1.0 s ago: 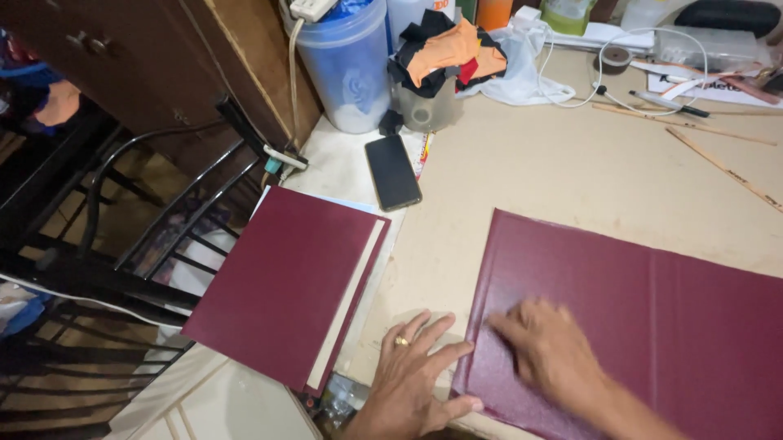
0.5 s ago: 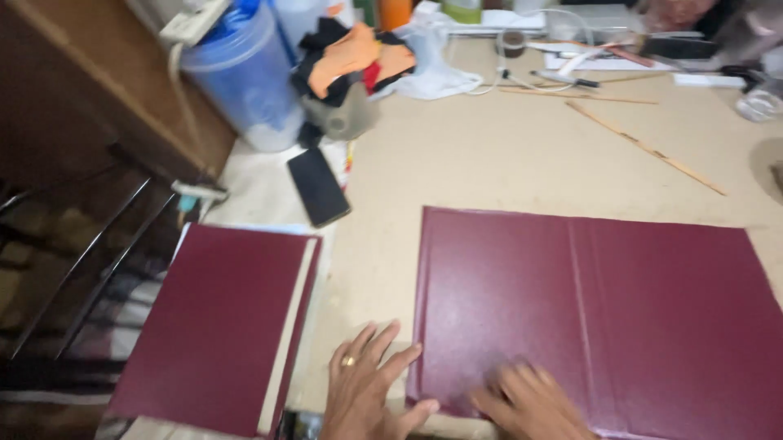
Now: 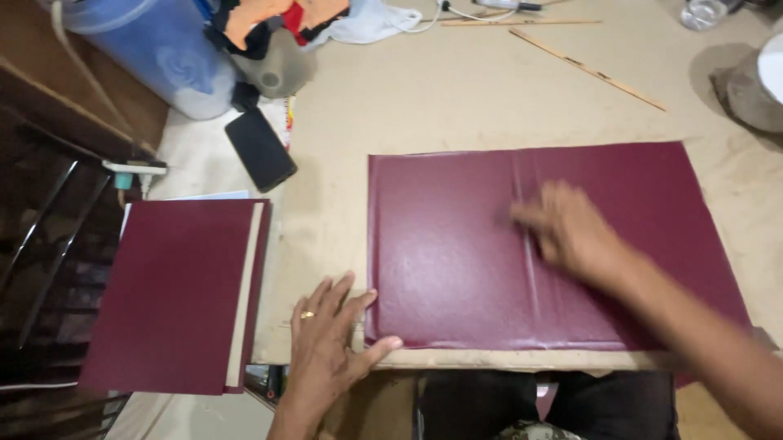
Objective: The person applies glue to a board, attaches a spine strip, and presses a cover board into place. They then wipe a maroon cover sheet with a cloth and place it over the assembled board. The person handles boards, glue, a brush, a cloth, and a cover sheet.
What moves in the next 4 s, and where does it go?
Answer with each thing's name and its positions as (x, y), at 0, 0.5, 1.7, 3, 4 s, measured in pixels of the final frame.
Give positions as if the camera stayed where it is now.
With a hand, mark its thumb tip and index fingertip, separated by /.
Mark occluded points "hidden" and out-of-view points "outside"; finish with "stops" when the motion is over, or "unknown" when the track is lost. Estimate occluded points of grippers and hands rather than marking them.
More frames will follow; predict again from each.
maroon book cover with cardboard lining: (538, 248) (538, 248) (552, 372) (494, 283) (531, 314)
flat brown wooden smoothing stick: (511, 218) (756, 289) hidden outside outside
left hand: (397, 348)/(374, 296) (404, 345)/(372, 296) (218, 357)/(197, 359) (654, 375)/(661, 373) (735, 417)/(727, 400)
right hand: (537, 222)/(508, 218) outside/(772, 252) outside outside outside

